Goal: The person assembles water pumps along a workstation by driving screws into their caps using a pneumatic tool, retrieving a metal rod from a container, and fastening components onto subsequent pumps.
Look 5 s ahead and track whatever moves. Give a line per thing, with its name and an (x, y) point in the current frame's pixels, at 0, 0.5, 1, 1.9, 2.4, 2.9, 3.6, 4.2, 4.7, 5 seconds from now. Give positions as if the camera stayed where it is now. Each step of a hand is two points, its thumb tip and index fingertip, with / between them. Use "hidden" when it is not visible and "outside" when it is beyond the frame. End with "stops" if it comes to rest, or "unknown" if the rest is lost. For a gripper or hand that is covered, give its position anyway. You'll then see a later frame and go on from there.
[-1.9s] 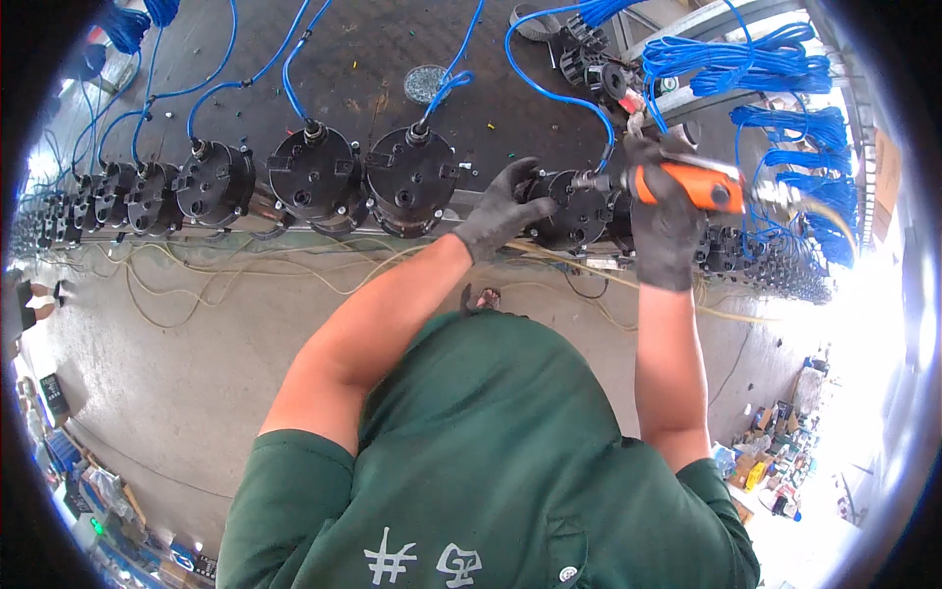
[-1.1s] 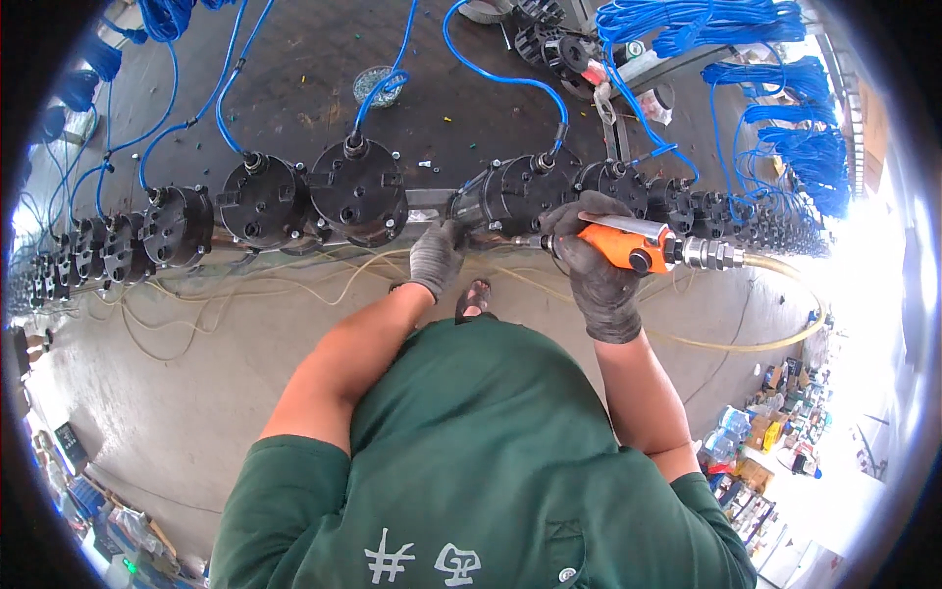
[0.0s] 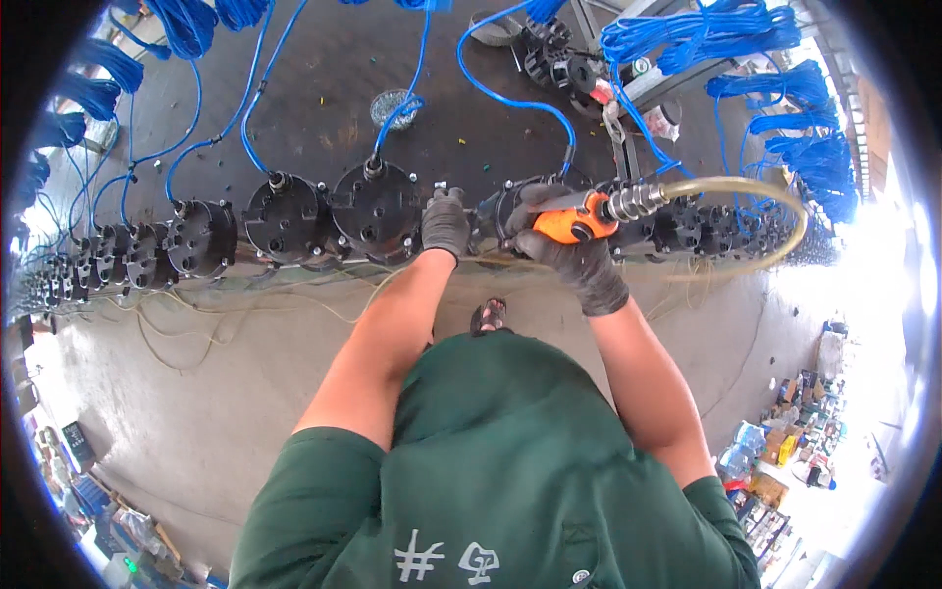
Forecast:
orange pneumatic screwdriver: (570, 221) (565, 229) (548, 235) (574, 231) (566, 199) (555, 205) (548, 215) (552, 220) (556, 216) (593, 220)
steel water pump with black cap: (508, 214) (508, 214) (508, 214) (528, 231) (526, 210) (519, 219) stops
left hand: (461, 212)/(460, 197) (455, 187)/(454, 189) (463, 195)/(448, 185) (535, 249)/(538, 198) (528, 242)/(540, 177) (519, 241)/(538, 183) (527, 217)/(531, 183) (518, 255)/(530, 189) (522, 253)/(529, 186) (516, 254)/(530, 196)
right hand: (521, 242)/(524, 207) (526, 253)/(524, 210) (512, 260)/(508, 220) (534, 254)/(529, 236) (528, 205)/(535, 194) (512, 217)/(516, 205) (515, 251)/(506, 220) (505, 242)/(514, 216) (510, 239)/(518, 213) (545, 232)/(551, 223)

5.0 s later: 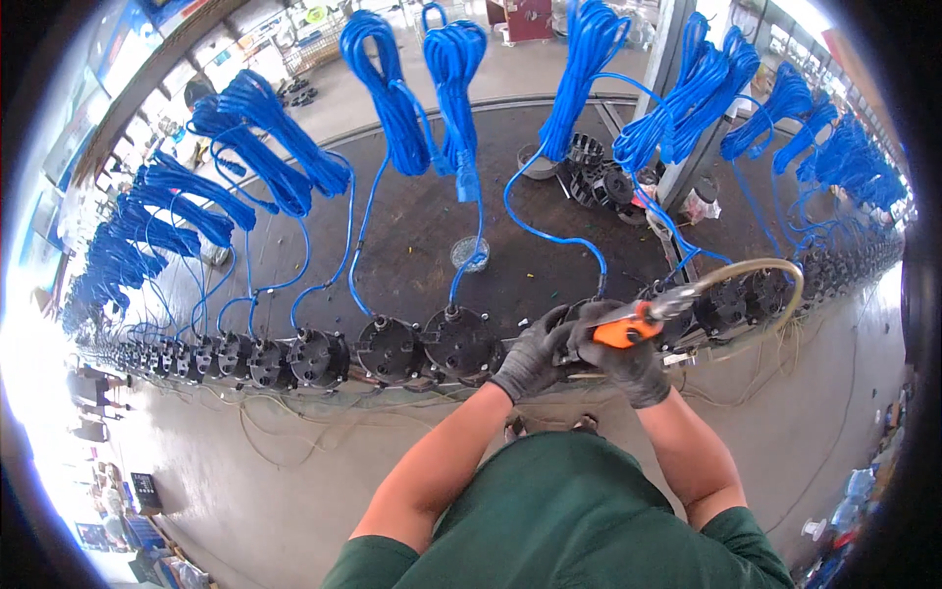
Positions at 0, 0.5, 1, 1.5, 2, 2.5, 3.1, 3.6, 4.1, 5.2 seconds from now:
orange pneumatic screwdriver: (623, 328) (713, 287) (704, 279) (706, 283) (702, 280) (709, 287) (627, 295) (577, 317) (588, 317) (591, 319)
steel water pump with black cap: (574, 336) (586, 339) (606, 342) (585, 335) (604, 333) (539, 340) (533, 335) (528, 347) (554, 344) (557, 334)
left hand: (579, 366)/(582, 316) (556, 367)/(569, 327) (602, 337)/(592, 302) (584, 346)/(584, 312) (594, 336)/(597, 313) (603, 347)/(603, 347) (601, 338)/(601, 335) (598, 352)/(599, 345) (545, 345)/(546, 331) (568, 321)/(564, 294)
right hand: (584, 346)/(589, 338) (712, 291)/(697, 271) (702, 279)/(690, 269) (703, 280)/(690, 278) (700, 278)/(682, 277) (697, 297)/(685, 274) (610, 322)/(596, 289) (573, 345)/(562, 329) (584, 345)/(572, 324) (583, 356)/(571, 334)

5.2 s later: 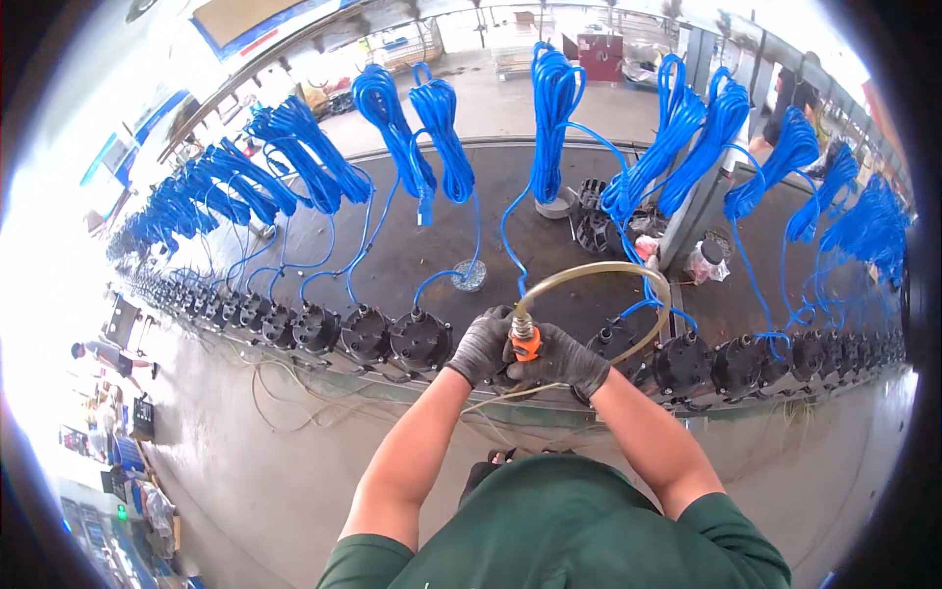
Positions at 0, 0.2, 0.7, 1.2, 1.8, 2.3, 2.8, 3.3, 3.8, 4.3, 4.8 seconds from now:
orange pneumatic screwdriver: (525, 343) (538, 329) (534, 340) (529, 320) (545, 261) (545, 254) (554, 255) (622, 311) (620, 348) (597, 350) (595, 341)
steel water pump with black cap: (505, 353) (508, 351) (509, 352) (507, 352) (524, 325) (516, 325) (520, 322) (521, 319) (512, 311) (511, 317) (498, 341)
left hand: (522, 345)/(525, 321) (517, 331)/(515, 310) (517, 333)/(514, 312) (510, 316)/(509, 299) (520, 272)/(528, 257) (538, 257)/(548, 251) (553, 248)/(560, 244) (540, 255)/(542, 251) (537, 243)/(530, 237) (537, 275)/(546, 255) (500, 308)/(495, 283)
right hand: (510, 374)/(505, 352) (515, 354)/(520, 335) (508, 365)/(507, 342) (508, 347)/(509, 327) (528, 234)/(525, 228) (540, 225)/(542, 232) (554, 220)/(555, 220) (585, 329)/(590, 299) (587, 370)/(592, 337) (602, 356)/(590, 327) (581, 364)/(582, 326)

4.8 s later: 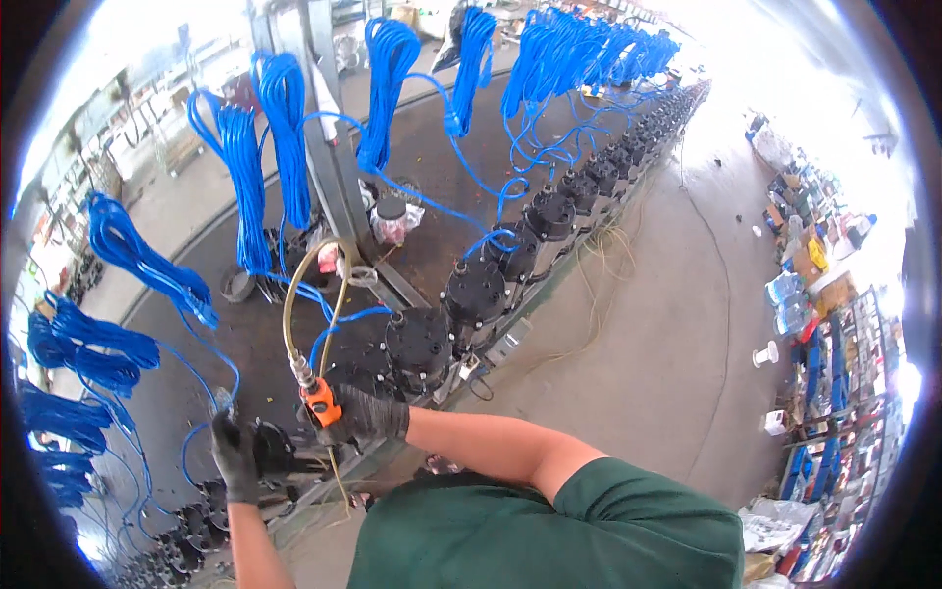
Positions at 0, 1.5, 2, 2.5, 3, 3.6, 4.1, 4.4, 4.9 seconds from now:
orange pneumatic screwdriver: (321, 403) (335, 464) (324, 452) (300, 480) (298, 468) (288, 457) (269, 452) (243, 410) (238, 391)
steel water pump with black cap: (275, 454) (296, 463) (291, 454) (304, 445) (310, 437) (304, 440) (315, 433) (314, 431) (317, 425)
left hand: (251, 428)/(232, 411) (289, 436)/(278, 427) (303, 482)/(270, 455) (321, 479)/(287, 456) (335, 464)/(296, 442) (324, 466)/(292, 439) (331, 462)/(306, 441) (324, 457)/(291, 434) (321, 441)/(293, 416)
right hand: (326, 434)/(301, 399) (323, 490)/(308, 456) (302, 464)/(303, 429) (292, 500)/(278, 467) (285, 486)/(284, 474) (270, 472)/(266, 436) (266, 472)/(263, 465) (230, 428)/(231, 393) (233, 413)/(232, 388)

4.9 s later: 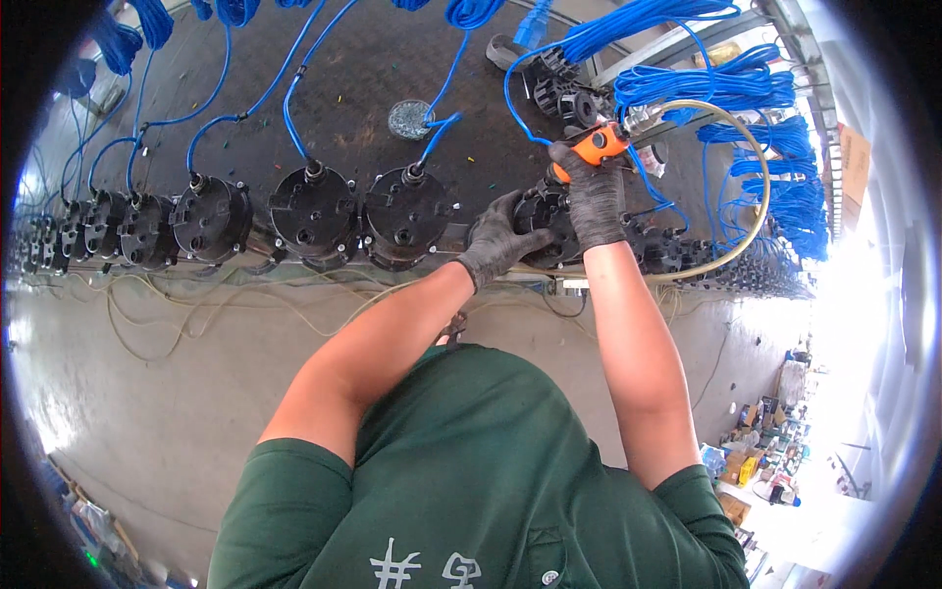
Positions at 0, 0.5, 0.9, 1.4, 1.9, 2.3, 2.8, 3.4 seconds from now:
orange pneumatic screwdriver: (589, 150) (638, 190) (701, 248) (687, 241) stops
steel water pump with black cap: (545, 225) (546, 228) (551, 224) (495, 191) (450, 182) (453, 198) (495, 244) (501, 235)
left hand: (542, 241)/(511, 195) (538, 234)/(524, 201) (560, 238)/(571, 200) (506, 141)/(510, 138) (451, 105)/(461, 114) (452, 133)/(454, 132) (491, 211)/(483, 192) (511, 207)/(498, 182)
right hand: (551, 152)/(572, 137) (607, 177)/(623, 158) (707, 235)/(695, 226) (699, 234)/(681, 222) stops

